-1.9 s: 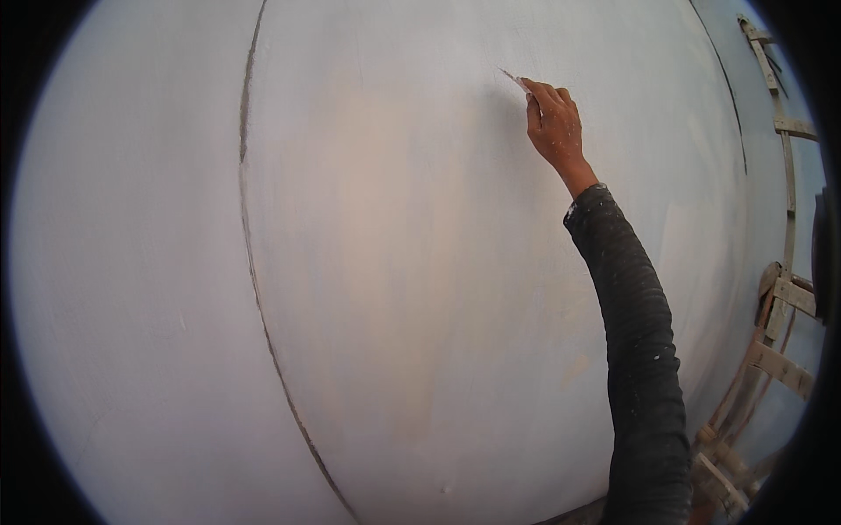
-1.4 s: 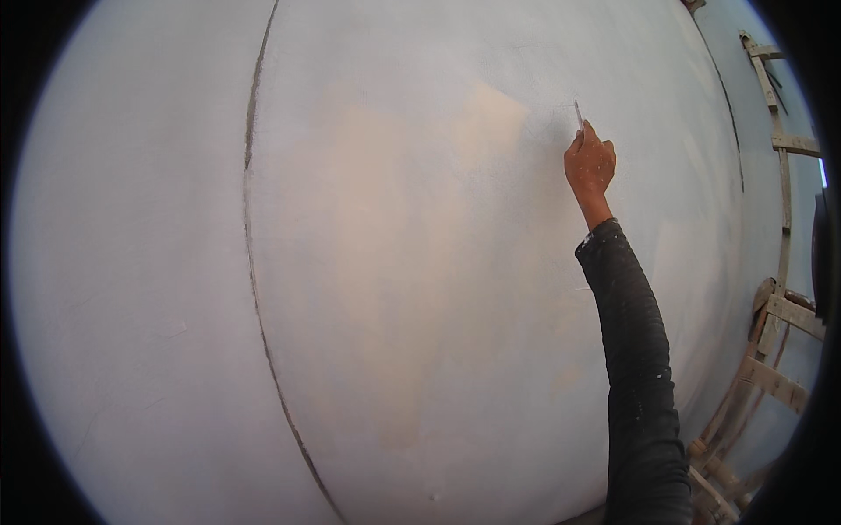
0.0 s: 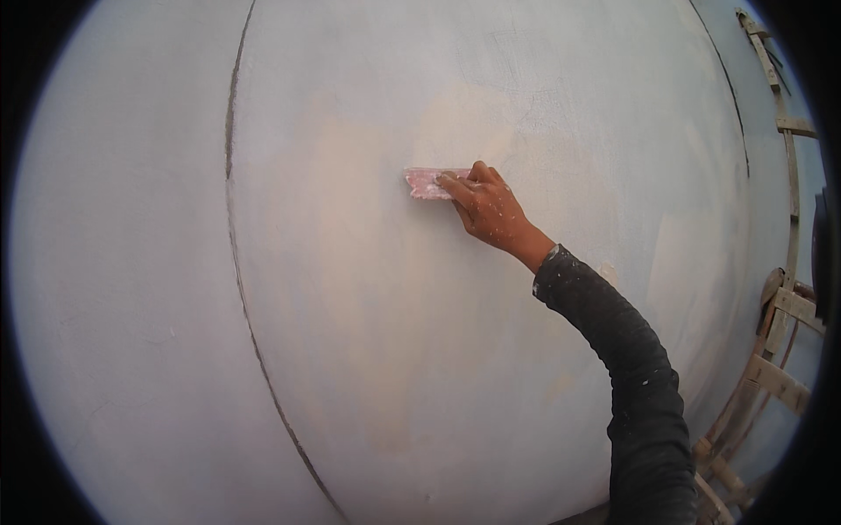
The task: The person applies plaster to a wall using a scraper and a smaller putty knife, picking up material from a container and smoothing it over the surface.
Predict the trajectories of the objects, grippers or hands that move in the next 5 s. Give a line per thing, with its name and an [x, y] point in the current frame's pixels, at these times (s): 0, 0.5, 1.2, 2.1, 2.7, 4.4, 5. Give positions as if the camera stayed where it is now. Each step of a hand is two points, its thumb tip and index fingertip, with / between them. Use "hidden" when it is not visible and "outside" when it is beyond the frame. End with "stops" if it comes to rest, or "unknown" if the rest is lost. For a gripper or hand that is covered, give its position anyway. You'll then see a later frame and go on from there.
red plastic scraper: [435, 182] [496, 184] [494, 257] [549, 108] [517, 207] [557, 349] [598, 182]
right hand: [458, 203]/[447, 183] [518, 198]/[508, 178] [526, 257]/[515, 236] [552, 126]/[555, 114] [532, 228]/[527, 206] [576, 360]/[566, 347] [621, 195]/[609, 180]

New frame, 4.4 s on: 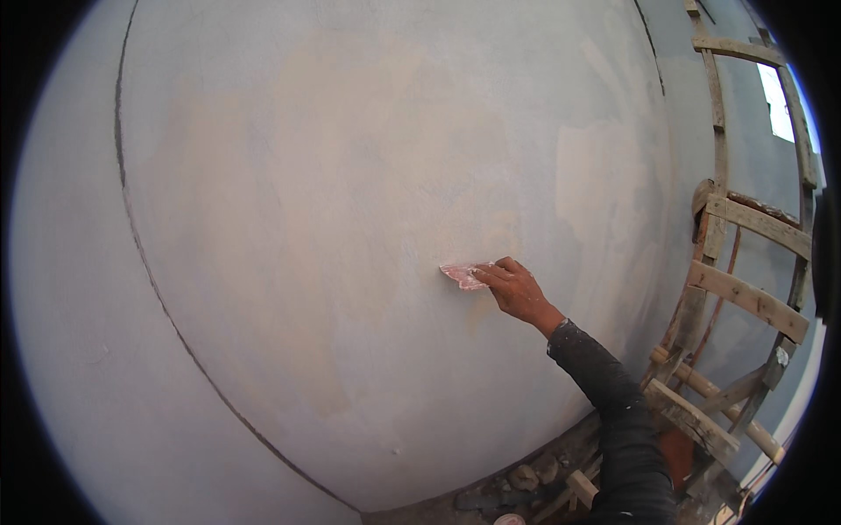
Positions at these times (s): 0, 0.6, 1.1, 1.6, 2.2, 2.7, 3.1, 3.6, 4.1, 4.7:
red plastic scraper: [467, 276] [479, 101] [509, 319] [497, 76] [509, 224] [478, 254] [432, 8] [480, 7] [448, 97] [475, 183]
right hand: [491, 283]/[475, 272] [506, 110]/[490, 97] [510, 341]/[510, 323] [514, 91]/[507, 77] [532, 235]/[515, 221] [495, 264]/[484, 249] [455, 13]/[442, 7] [485, 17]/[486, 14] [474, 97]/[461, 92] [501, 194]/[483, 180]

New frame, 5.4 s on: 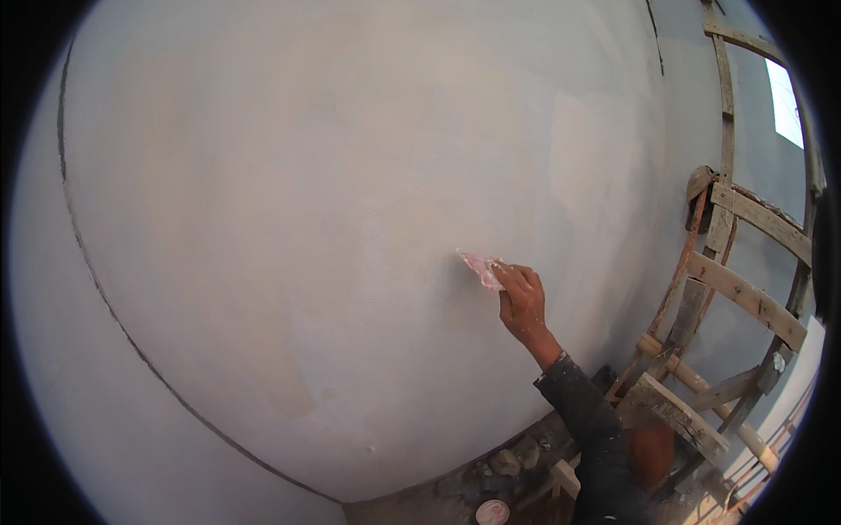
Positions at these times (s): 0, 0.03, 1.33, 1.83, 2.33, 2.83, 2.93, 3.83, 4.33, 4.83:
red plastic scraper: [481, 269] [489, 235] [440, 411] [416, 308] [428, 406] [404, 385] [383, 415] [420, 322] [366, 314] [466, 277]
right hand: [504, 286]/[494, 265] [512, 256]/[501, 234] [440, 419]/[444, 410] [410, 338]/[421, 322] [425, 421]/[424, 409] [393, 405]/[403, 393] [385, 428]/[392, 416] [418, 349]/[427, 330] [384, 341]/[384, 320] [453, 299]/[458, 291]

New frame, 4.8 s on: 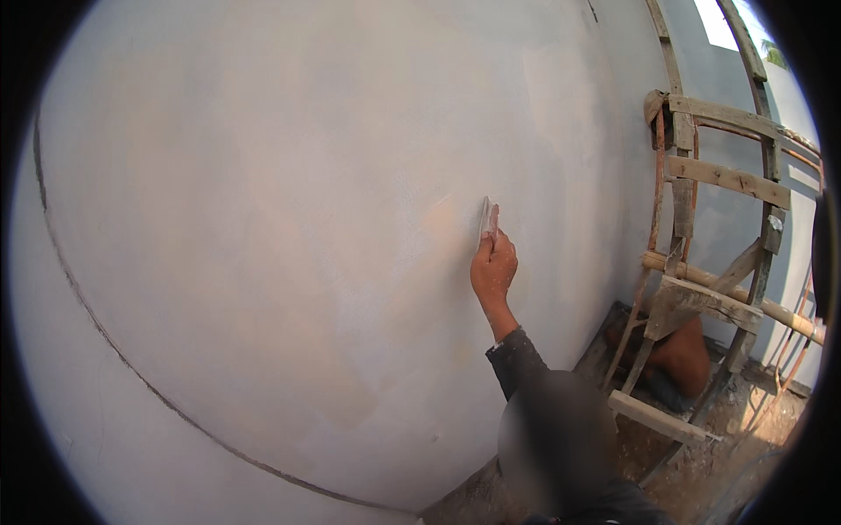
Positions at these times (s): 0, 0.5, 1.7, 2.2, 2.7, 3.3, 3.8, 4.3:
red plastic scraper: [489, 220] [430, 202] [379, 338] [544, 261] [408, 357] [423, 370] [479, 265] [406, 423]
right hand: [483, 244]/[484, 237] [448, 246]/[439, 217] [406, 349]/[384, 336] [541, 266]/[539, 263] [434, 364]/[414, 355] [448, 378]/[439, 363] [477, 287]/[480, 275] [434, 424]/[418, 413]

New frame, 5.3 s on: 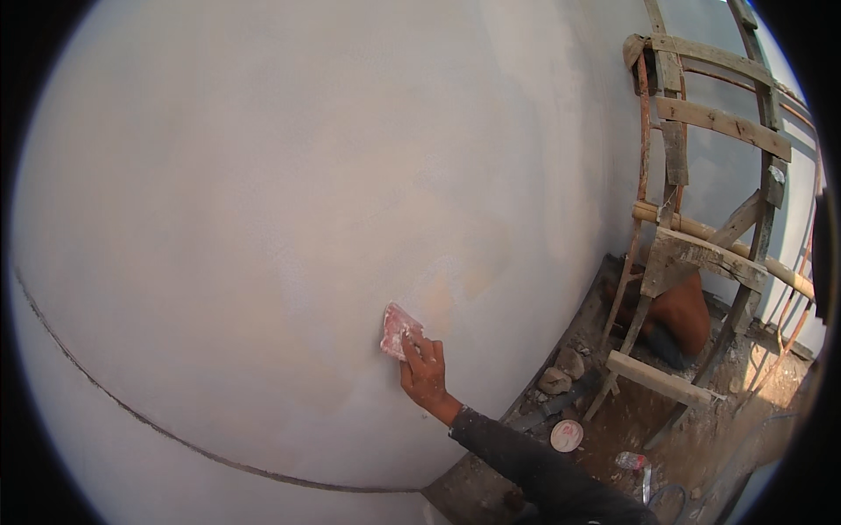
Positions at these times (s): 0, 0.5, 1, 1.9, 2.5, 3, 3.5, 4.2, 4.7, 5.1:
red plastic scraper: [399, 331] [489, 284] [442, 272] [476, 374] [453, 424] [457, 427] [456, 439] [414, 284] [445, 385] [425, 414]
small putty knife: hidden hidden hidden [440, 474] [435, 457] [436, 457] [434, 463] [431, 469] [420, 459] [430, 455]
left hand: [438, 522]/outside outside outside [444, 493]/[446, 495] [438, 482]/[441, 480] [440, 485]/[443, 481] [433, 481]/[421, 462] [433, 484]/[424, 469] [415, 480]/[428, 473] [421, 481]/[434, 476]
right hand: [418, 355]/[413, 335] [483, 302]/[486, 293] [433, 321]/[433, 298] [481, 388]/[478, 373] [464, 429]/[448, 422] [476, 427]/[460, 421] [475, 444]/[465, 432] [416, 331]/[416, 308] [461, 394]/[451, 378] [446, 427]/[433, 417]

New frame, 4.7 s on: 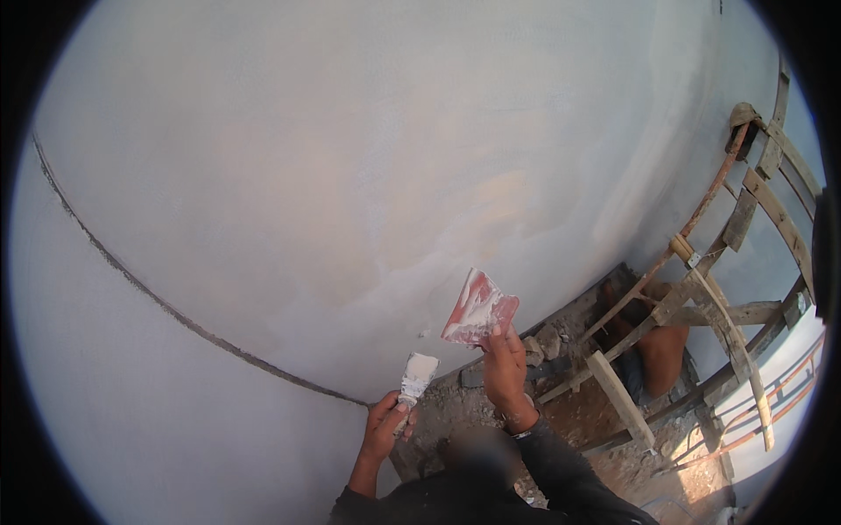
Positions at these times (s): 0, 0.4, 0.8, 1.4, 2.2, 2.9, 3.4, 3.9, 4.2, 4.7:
red plastic scraper: [478, 312] [450, 336] [461, 353] [476, 354] [538, 269] [474, 304] [557, 184] [546, 217] [444, 269] [558, 204]
small putty knife: [415, 381] [431, 382] [407, 374] [400, 369] [388, 372] [379, 389] [385, 391] [383, 389] [390, 394] [390, 398]
left hand: [403, 403]/[416, 398] [413, 407]/[426, 405] [395, 401]/[411, 398] [402, 400]/[403, 381] [386, 396]/[383, 374] [384, 398]/[377, 382] [391, 402]/[384, 386] [387, 406]/[380, 392] [390, 410]/[385, 397] [388, 415]/[387, 401]
right hand: [494, 329]/[484, 308] [469, 358]/[455, 342] [477, 369]/[463, 356] [485, 372]/[473, 363] [545, 288]/[539, 274] [477, 321]/[481, 305] [550, 203]/[560, 178] [539, 235]/[545, 210] [451, 292]/[455, 265] [546, 221]/[554, 206]

